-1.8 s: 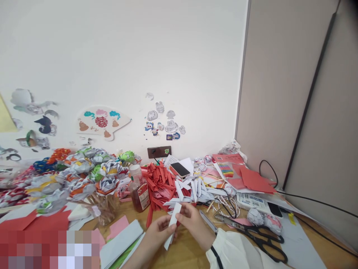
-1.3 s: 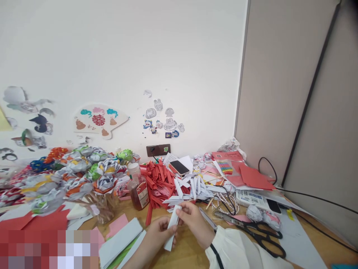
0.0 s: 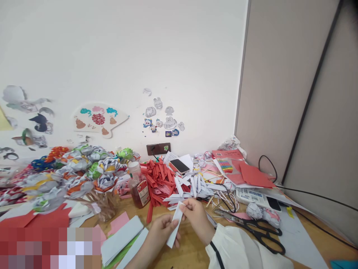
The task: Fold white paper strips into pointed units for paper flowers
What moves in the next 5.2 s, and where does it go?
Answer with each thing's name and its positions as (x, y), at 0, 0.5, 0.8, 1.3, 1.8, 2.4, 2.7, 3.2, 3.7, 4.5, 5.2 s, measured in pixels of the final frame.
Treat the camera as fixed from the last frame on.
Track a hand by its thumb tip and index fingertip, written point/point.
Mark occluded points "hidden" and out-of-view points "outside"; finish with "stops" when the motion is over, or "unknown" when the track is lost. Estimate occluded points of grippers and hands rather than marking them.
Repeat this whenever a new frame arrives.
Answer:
white folded paper strip: (176, 224) (181, 214) (177, 225) (178, 231) (176, 227) (170, 222) (173, 214) (179, 231) (180, 232) (179, 237) (180, 241)
left hand: (180, 218)/(179, 226) (179, 219)/(176, 229) (179, 221)/(178, 236) (180, 222)/(177, 238) (179, 221)/(178, 233) (170, 212)/(172, 216) (177, 216)/(177, 217) (173, 215)/(172, 217) (171, 213)/(171, 220) (173, 215)/(171, 222) (175, 217)/(174, 225)
right hand: (180, 204)/(181, 210) (187, 197)/(188, 203) (181, 205)/(180, 208) (180, 208)/(177, 210) (181, 203)/(177, 214) (176, 211)/(175, 218) (177, 215)/(177, 222) (177, 215)/(174, 219) (178, 218)/(170, 218) (176, 213)/(178, 223) (177, 220)/(176, 224)

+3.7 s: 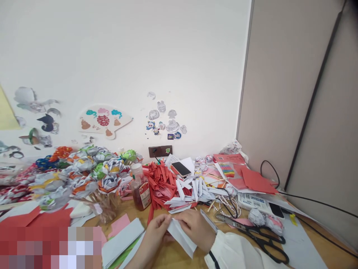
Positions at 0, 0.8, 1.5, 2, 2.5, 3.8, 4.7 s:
white folded paper strip: (182, 236) (181, 241) (181, 245) (182, 245) (182, 242) (176, 206) (174, 209)
left hand: (173, 216)/(173, 223) (175, 218)/(173, 226) (177, 220)/(175, 229) (177, 220)/(174, 229) (175, 219)/(173, 229) (176, 216)/(174, 224) (182, 224)/(178, 223)
right hand: (180, 222)/(171, 221) (178, 217)/(179, 227) (178, 224)/(178, 227) (178, 224)/(178, 228) (178, 224)/(178, 226) (177, 219)/(177, 223) (180, 219)/(177, 218)

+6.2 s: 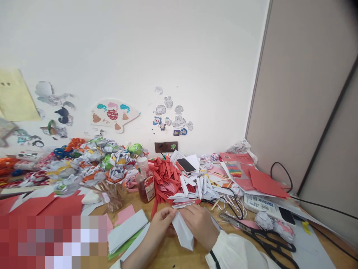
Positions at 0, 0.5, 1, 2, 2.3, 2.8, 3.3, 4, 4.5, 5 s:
white folded paper strip: (183, 230) (182, 235) (184, 233) (186, 234) (187, 231) (179, 203) (175, 200) (177, 201) (178, 202) (184, 211)
left hand: (178, 209)/(175, 217) (178, 211)/(176, 218) (180, 215)/(178, 217) (179, 216)/(178, 223) (179, 220)/(177, 228) (176, 210)/(171, 212) (177, 210)/(178, 218) (180, 213)/(178, 218) (182, 215)/(177, 219) (180, 217)/(176, 223)
right hand: (182, 216)/(180, 218) (182, 218)/(180, 218) (182, 213)/(182, 220) (182, 217)/(180, 221) (183, 218)/(181, 222) (184, 216)/(178, 217) (181, 216)/(179, 217) (181, 212)/(180, 215) (183, 213)/(181, 211) (193, 197)/(192, 193)

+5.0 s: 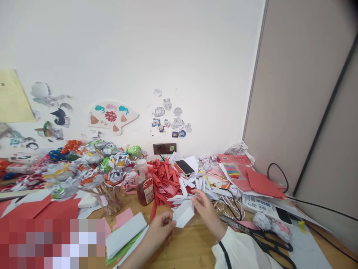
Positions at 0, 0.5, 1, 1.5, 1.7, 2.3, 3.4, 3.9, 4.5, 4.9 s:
white folded paper strip: (183, 213) (180, 213) (178, 216) (181, 223) (182, 223) (180, 226) (180, 207) (176, 203) stops
left hand: (180, 219)/(175, 225) (173, 209)/(173, 208) (172, 206)/(171, 212) (179, 217)/(175, 218) (179, 217)/(175, 220) (178, 217)/(177, 226) (174, 214)/(174, 211) (170, 210)/(170, 209) stops
right hand: (193, 199)/(191, 195) (187, 209)/(186, 205) (187, 209)/(185, 211) (184, 217)/(181, 220) (185, 217)/(182, 219) (185, 219)/(181, 222) (190, 204)/(190, 206) (186, 208)/(186, 203) (187, 206)/(187, 206) (186, 206)/(186, 208)

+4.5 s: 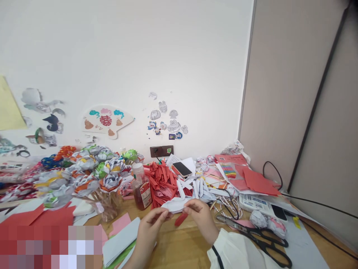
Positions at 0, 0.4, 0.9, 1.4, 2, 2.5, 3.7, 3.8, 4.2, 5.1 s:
white folded paper strip: (175, 205) (175, 205) (175, 206) (174, 207) (174, 208) (174, 206) (177, 214) (177, 214) (175, 214) (176, 219)
left hand: (169, 213)/(169, 213) (168, 211)/(168, 213) (168, 210)/(167, 212) (167, 209)/(167, 212) (173, 214)/(174, 216) (171, 210)/(165, 201) (175, 213)/(169, 210) (174, 213)/(168, 210) (173, 214)/(169, 212) (178, 218)/(175, 216)
right hand: (184, 208)/(185, 208) (183, 208)/(184, 211) (183, 208)/(184, 211) (181, 209)/(183, 213) (181, 211)/(183, 213) (182, 210)/(185, 210) (178, 218)/(180, 208) (179, 217)/(180, 207) (181, 216)/(181, 209) (182, 215)/(180, 219)

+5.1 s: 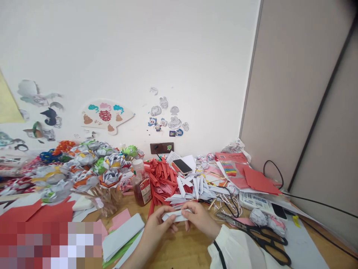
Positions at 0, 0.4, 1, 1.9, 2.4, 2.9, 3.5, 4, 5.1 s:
white folded paper strip: (176, 216) (176, 217) (176, 216) (175, 210) (175, 209) (199, 182) (196, 184) hidden hidden
white rectangular paper sheet: (131, 247) (131, 247) (131, 247) (131, 247) (131, 247) (131, 247) (138, 251) (147, 237) (170, 217)
left hand: (178, 215)/(175, 213) (177, 216)/(174, 214) (175, 214)/(174, 212) (168, 209)/(168, 212) (167, 205)/(168, 211) (165, 206)/(166, 212) (143, 239)/(148, 230) (156, 213)/(157, 218) (175, 224)/(178, 208)
right hand: (182, 212)/(180, 215) (181, 216)/(178, 214) (182, 216)/(180, 214) (185, 209)/(183, 209) (186, 205)/(188, 209) (203, 190)/(201, 182) (194, 200)/(189, 195) (191, 204)/(185, 201) (179, 220)/(180, 220)

